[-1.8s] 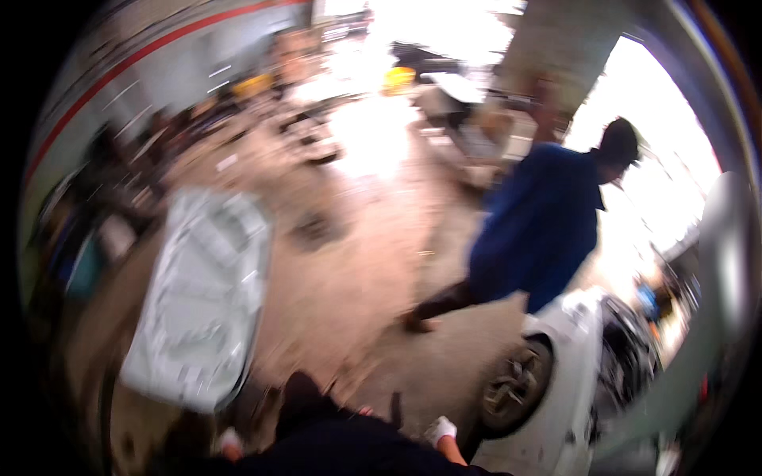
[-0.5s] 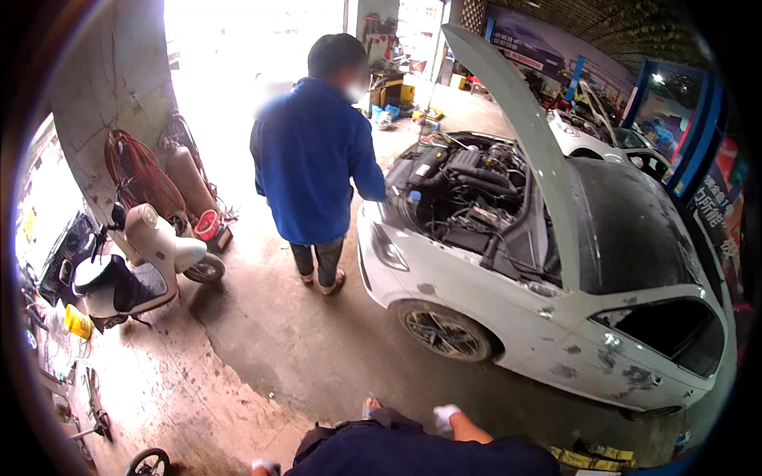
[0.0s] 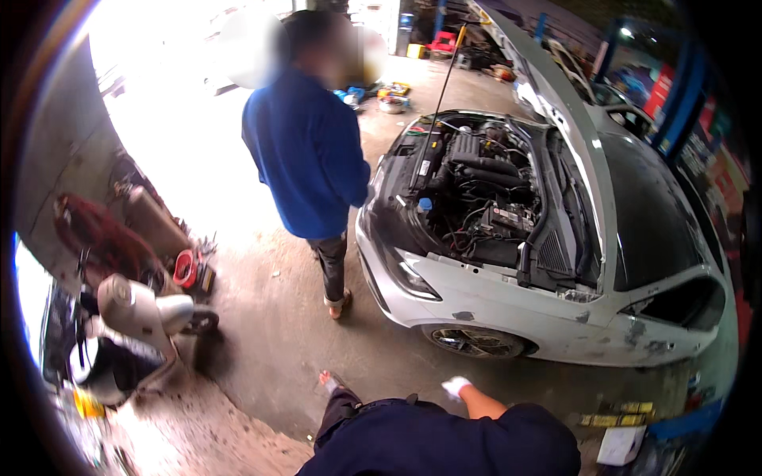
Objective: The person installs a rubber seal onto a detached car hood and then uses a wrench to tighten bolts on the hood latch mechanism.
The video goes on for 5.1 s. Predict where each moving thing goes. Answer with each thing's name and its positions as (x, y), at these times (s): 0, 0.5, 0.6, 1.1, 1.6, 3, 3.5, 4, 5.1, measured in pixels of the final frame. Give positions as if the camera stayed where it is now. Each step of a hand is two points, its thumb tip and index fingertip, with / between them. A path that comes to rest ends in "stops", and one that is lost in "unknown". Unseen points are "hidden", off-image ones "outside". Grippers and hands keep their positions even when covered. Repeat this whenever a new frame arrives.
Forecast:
left hand: (307, 445)/(310, 446) (260, 247)/(262, 245) (270, 223)/(272, 221) (255, 261)/(256, 265) (258, 190)/(259, 191) (303, 167)/(300, 170) (286, 168)/(281, 173) (257, 164)/(255, 162) (281, 110)/(278, 113)
right hand: (444, 386)/(448, 392) (416, 374)/(412, 380) (402, 356)/(401, 362) (368, 246)/(365, 251) (351, 277)/(350, 283) (333, 254)/(332, 262) (356, 221)/(358, 228) (345, 183)/(345, 190) (348, 91)/(348, 92)

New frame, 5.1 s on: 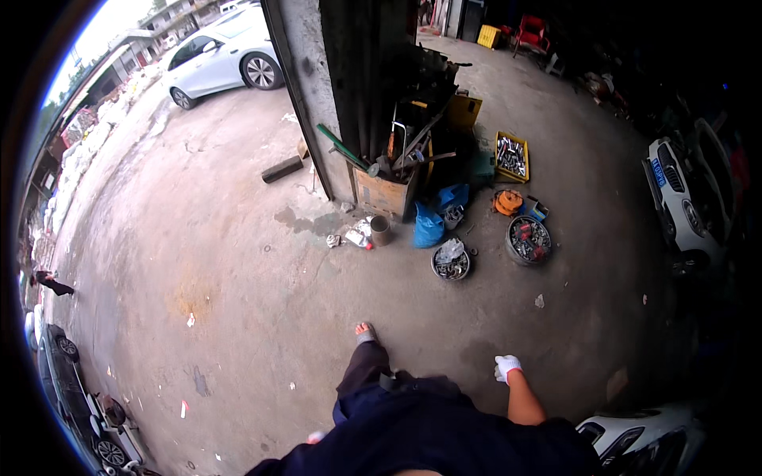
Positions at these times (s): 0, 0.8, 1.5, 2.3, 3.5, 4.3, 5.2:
metal T-handle socket wrench: hidden hidden hidden hidden (543, 129) outside hidden
left hand: (324, 416)/(319, 417) (318, 25)/(296, 23) (310, 26)/(291, 29) (311, 26)/(291, 29) (357, 48)/(348, 41) outside unknown
right hand: (492, 358)/(492, 364) (422, 110)/(425, 107) (420, 110)/(415, 108) (418, 113)/(417, 108) (543, 163)/(528, 159) outside unknown

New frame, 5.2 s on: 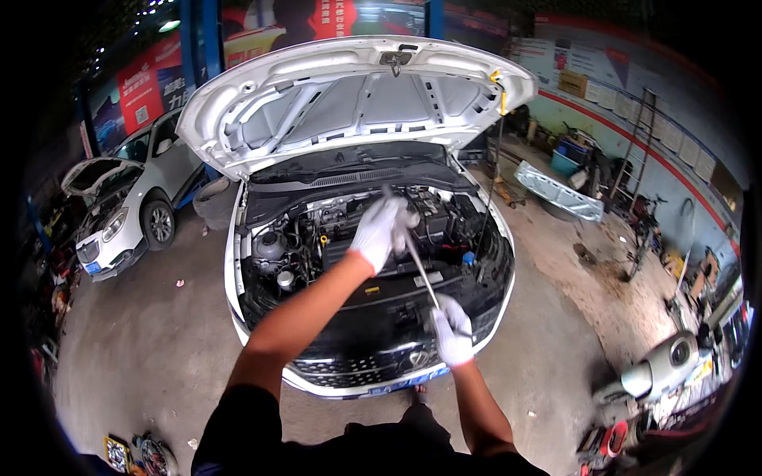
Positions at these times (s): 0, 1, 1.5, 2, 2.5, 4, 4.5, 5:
metal T-handle socket wrench: (421, 269) (418, 126) (415, 118) (415, 123) (434, 133) (419, 137) stops
left hand: (391, 204)/(403, 207) (410, 82)/(410, 90) (483, 177)/(473, 159) (405, 139)/(410, 147) (425, 102)/(430, 117) (418, 94)/(420, 108) (414, 87)/(417, 102) (416, 82)/(417, 97)
right hand: (433, 315)/(429, 303) (434, 150)/(418, 146) (426, 152)/(416, 139) (425, 161)/(429, 134) (451, 166)/(420, 171) (428, 196)/(439, 195) (443, 159)/(423, 167) (453, 187)/(435, 193)

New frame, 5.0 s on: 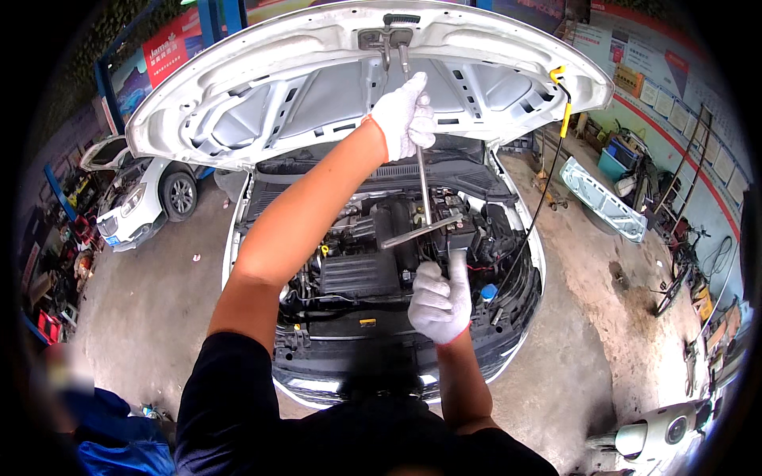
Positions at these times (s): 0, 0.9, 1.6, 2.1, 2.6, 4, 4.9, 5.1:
metal T-handle socket wrench: (421, 164) (421, 163) (426, 157) (430, 150) (455, 162) (387, 151) (397, 151) (391, 150)
left hand: (421, 74)/(419, 101) (421, 67)/(414, 96) (387, 49)/(403, 66) (385, 50)/(405, 49) (388, 45)/(406, 51) (392, 83)/(383, 105) (396, 81)/(391, 102) (391, 72)/(391, 99)
right hand: (459, 255)/(427, 270) (408, 259)/(418, 242) (455, 204)/(403, 217) (454, 202)/(429, 208) (484, 243)/(468, 244) (400, 205)/(390, 224) (417, 196)/(411, 216) (410, 194)/(411, 214)

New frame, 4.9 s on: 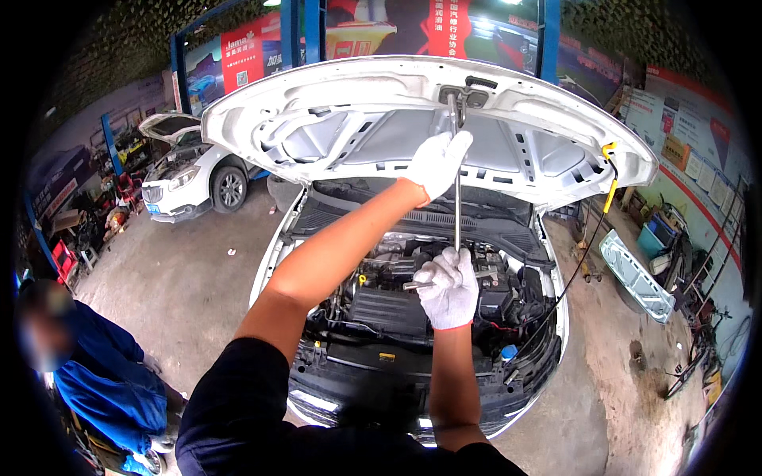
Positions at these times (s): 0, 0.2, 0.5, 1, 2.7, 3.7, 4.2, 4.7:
metal T-handle socket wrench: (458, 205) (454, 202) (451, 201) (438, 207) (441, 213) (442, 209) (443, 209) (453, 216)
metal hood latch with black lever: (464, 96) (464, 96) (464, 96) (464, 96) (464, 96) (464, 96) (464, 96) (451, 109)
left hand: (468, 139)/(461, 157) (466, 130)/(462, 155) (459, 133)/(457, 168) (449, 129)/(447, 170) (453, 137)/(450, 173) (454, 132)/(453, 168) (453, 126)/(452, 162) (469, 120)/(461, 149)
right hand: (468, 250)/(460, 266) (463, 246)/(461, 264) (459, 243)/(453, 263) (426, 246)/(414, 244) (429, 265)/(432, 242) (446, 268)/(427, 267) (439, 280)/(436, 303) (403, 311)/(409, 303)

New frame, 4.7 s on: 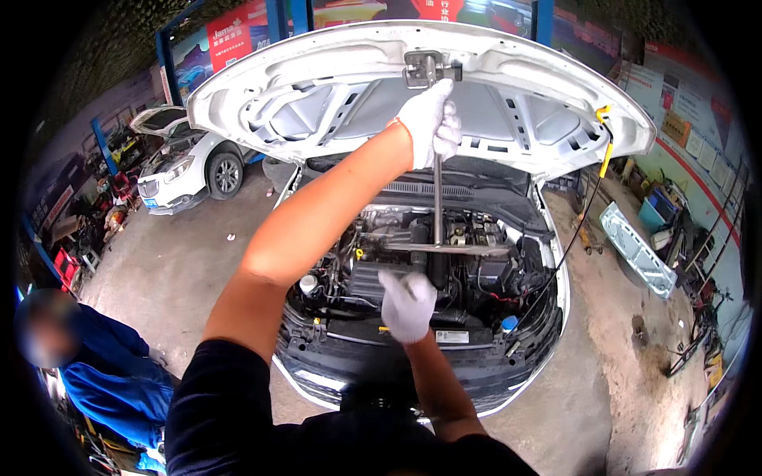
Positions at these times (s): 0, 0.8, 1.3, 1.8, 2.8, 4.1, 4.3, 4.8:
metal T-handle socket wrench: (437, 178) (426, 172) (433, 177) (435, 174) (439, 174) (468, 466) (534, 471) (622, 415)
metal hood latch with black lever: (427, 69) (432, 64) (427, 69) (431, 66) (423, 66) (445, 419) (544, 420) (623, 377)
left hand: (448, 81)/(441, 109) (441, 73)/(429, 103) (449, 76)/(428, 100) (449, 72)/(430, 94) (418, 65)/(433, 85) (440, 414)/(454, 426) (530, 410)/(538, 423) (609, 377)/(613, 383)
right hand: (391, 279)/(396, 270) (427, 256)/(413, 281) (378, 309)/(389, 315) (436, 239)/(456, 216) (448, 221)/(427, 229) outside outside (635, 432)/(635, 428)

